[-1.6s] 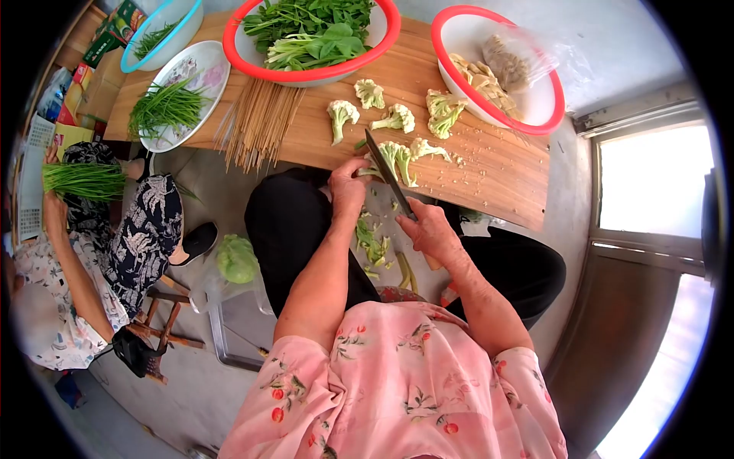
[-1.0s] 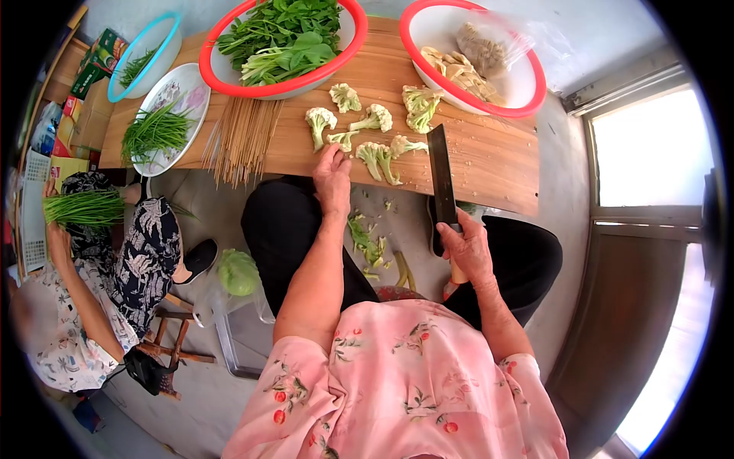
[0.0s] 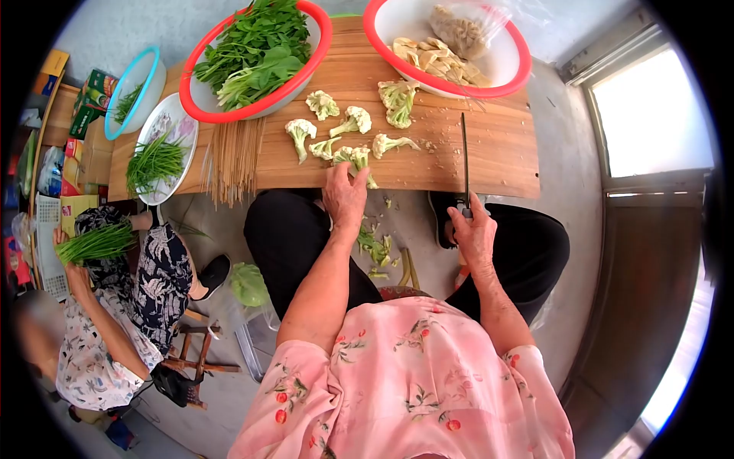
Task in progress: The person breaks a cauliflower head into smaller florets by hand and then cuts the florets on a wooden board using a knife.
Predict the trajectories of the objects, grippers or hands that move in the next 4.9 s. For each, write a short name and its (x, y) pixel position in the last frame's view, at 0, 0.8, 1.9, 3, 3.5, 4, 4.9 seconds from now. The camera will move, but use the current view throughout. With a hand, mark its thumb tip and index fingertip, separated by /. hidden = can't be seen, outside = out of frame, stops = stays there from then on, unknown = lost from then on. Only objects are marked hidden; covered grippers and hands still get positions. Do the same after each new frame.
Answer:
cleaver with wooden handle: (467, 174) (462, 174) (465, 173) (425, 157) (424, 144) (396, 138) (405, 154)
slender cauliflower floret: (345, 157) (348, 158) (305, 136) (381, 213) (370, 193) (359, 193) (304, 171)
left hand: (366, 173)/(350, 170) (353, 177)/(353, 171) (276, 159)/(271, 147) (338, 195)/(346, 160) (377, 226)/(366, 198) (338, 215)/(349, 185) (328, 197)/(295, 188)
right hand: (450, 211)/(468, 194) (449, 212)/(464, 193) (454, 205)/(465, 189) (406, 223)/(412, 189) (388, 213)/(402, 178) (376, 219)/(391, 170) (395, 225)/(403, 188)

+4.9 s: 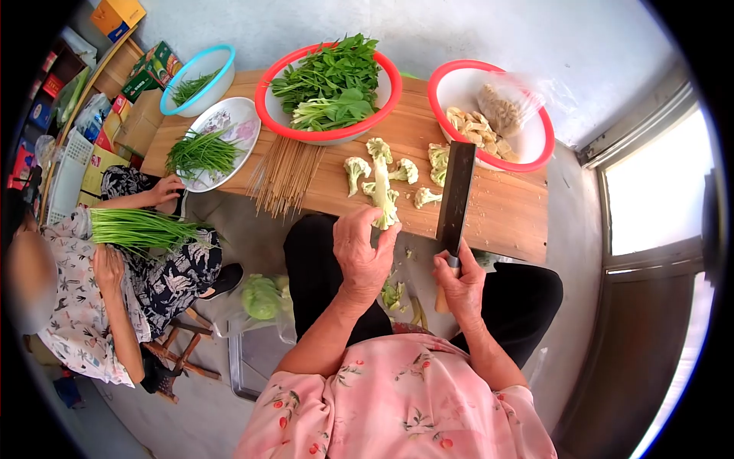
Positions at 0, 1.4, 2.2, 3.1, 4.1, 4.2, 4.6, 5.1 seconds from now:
cleaver with wooden handle: (455, 207) (434, 238) (429, 217) (421, 215) (417, 211) stops
slender cauliflower floret: (383, 201) (411, 239) (413, 244) (417, 247) (420, 245) (418, 245) (410, 244) (399, 244)
left hand: (396, 226)/(379, 211) (416, 254)/(409, 233) (418, 258)/(409, 233) (421, 255)/(419, 242) (424, 256)/(418, 239) (424, 254)/(419, 239) (422, 251)/(420, 241) (401, 258)/(405, 242)
right hand: (438, 261)/(449, 233) (435, 283)/(443, 259) (432, 264)/(436, 239) (423, 258)/(429, 234) (422, 252)/(426, 234) (422, 251)/(425, 235) (421, 247)/(422, 232) (425, 245)/(428, 232)

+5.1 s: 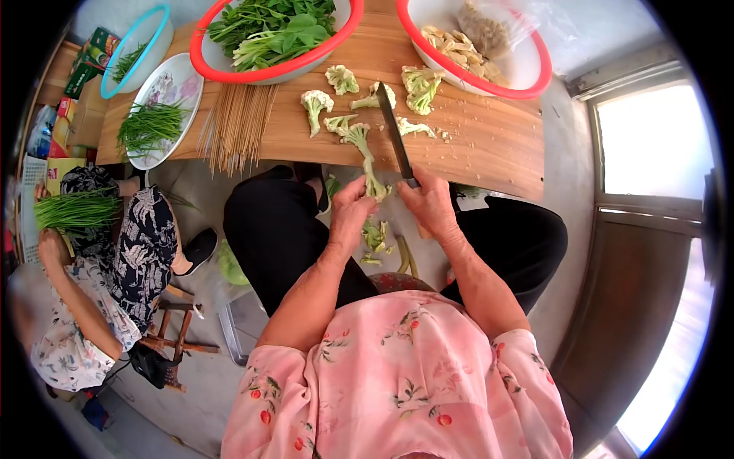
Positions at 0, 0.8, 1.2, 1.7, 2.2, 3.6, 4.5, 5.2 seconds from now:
cleaver with wooden handle: (395, 138) (470, 147) (460, 152) (455, 152) (452, 152) (460, 152) (431, 178) (423, 173)
slender cauliflower floret: (374, 182) (290, 115) stops
tapered cauliflower floret: (357, 137) (357, 137) (364, 143) (345, 137) hidden (278, 136) stops
long-stemmed cauliflower floret: (414, 127) (414, 127) (414, 127) (414, 127) (414, 127) (414, 127) (392, 168) (390, 170)
left hand: (377, 200)/(379, 181) (313, 133)/(300, 121) (361, 143)/(359, 120) (336, 137)/(331, 128) (280, 125)/(282, 115) (397, 139)/(392, 115) (386, 179)/(383, 159) (383, 179)/(383, 159)
right hand: (404, 183)/(406, 167) (454, 191)/(469, 171) (449, 196)/(463, 172) (444, 195)/(460, 172) (439, 197)/(456, 172) (447, 196)/(462, 174) (436, 228)/(440, 202) (430, 215)/(430, 196)

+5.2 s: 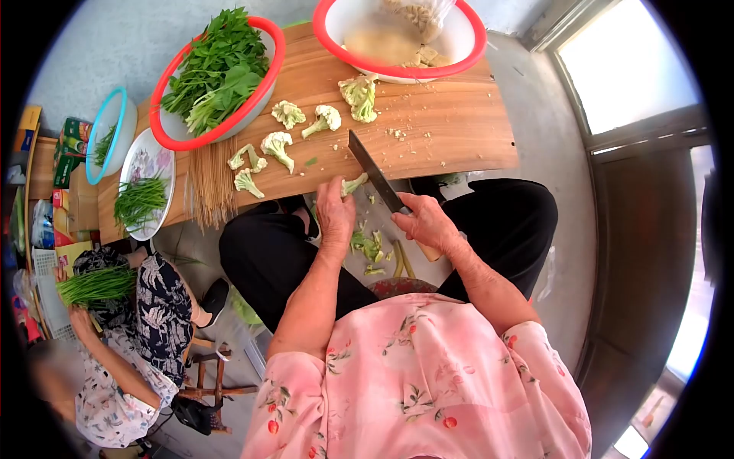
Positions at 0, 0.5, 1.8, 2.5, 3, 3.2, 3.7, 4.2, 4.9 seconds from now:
cleaver with wooden handle: (378, 179) (382, 187) (374, 195) (374, 190) (375, 187) (374, 189) (372, 191) (369, 183) (365, 174)
long-stemmed cauliflower floret: (353, 184) (343, 171) (342, 168) (342, 167) (342, 167) (342, 168) (341, 167) (341, 167) (341, 173)
left hand: (347, 194)/(341, 176) (335, 175)/(331, 162) (332, 167)/(327, 162) (332, 169)/(326, 162) (331, 168)/(326, 161) (332, 168)/(326, 162) (331, 167)/(327, 163) (333, 169)/(327, 163) (332, 175)/(324, 167)
right hand: (396, 217)/(393, 198) (406, 226)/(401, 203) (407, 235)/(400, 211) (407, 226)/(403, 209) (407, 223)/(402, 205) (406, 227)/(399, 208) (402, 229)/(395, 207) (400, 220)/(394, 203) (389, 210)/(387, 193)

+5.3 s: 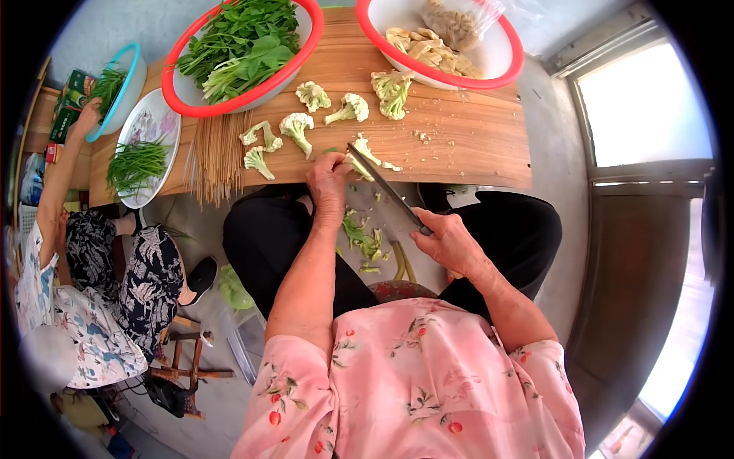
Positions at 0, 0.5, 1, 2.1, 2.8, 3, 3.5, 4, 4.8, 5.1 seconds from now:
cleaver with wooden handle: (388, 188) (393, 195) (388, 194) (388, 190) (385, 190) (384, 190) (383, 187) (382, 183) (380, 178) (380, 176)

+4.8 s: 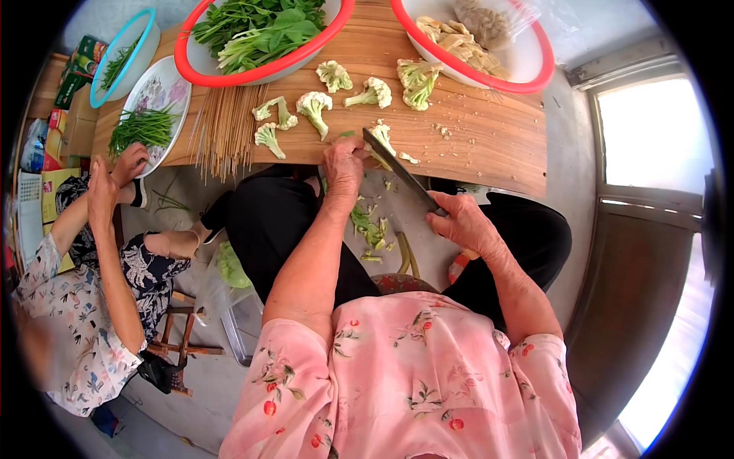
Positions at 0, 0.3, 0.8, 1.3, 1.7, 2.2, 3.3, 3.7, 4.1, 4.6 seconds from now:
cleaver with wooden handle: (401, 173) (402, 171) (390, 163) (408, 150) (487, 134) (468, 145) (464, 152) (459, 148) stops
long-stemmed cauliflower floret: (375, 153) (375, 154) (372, 152) (376, 146) (389, 149) (389, 155) (392, 151) (363, 123) (266, 113) (273, 104)
left hand: (353, 150)/(362, 144) (352, 150)/(361, 144) (353, 150)/(360, 145) (359, 150)/(355, 136) (367, 146)/(389, 115) (368, 154)/(391, 132) (380, 156)/(383, 131) (365, 131)/(354, 123) (280, 119)/(256, 116) (296, 128)/(288, 115)
right hand: (432, 219)/(425, 198) (433, 215)/(425, 196) (417, 205)/(412, 188) (427, 207)/(430, 176) (493, 192)/(500, 168) (475, 201)/(480, 175) (465, 192)/(468, 181) (461, 188)/(466, 183) (460, 186)/(463, 178) (461, 188)/(465, 170)

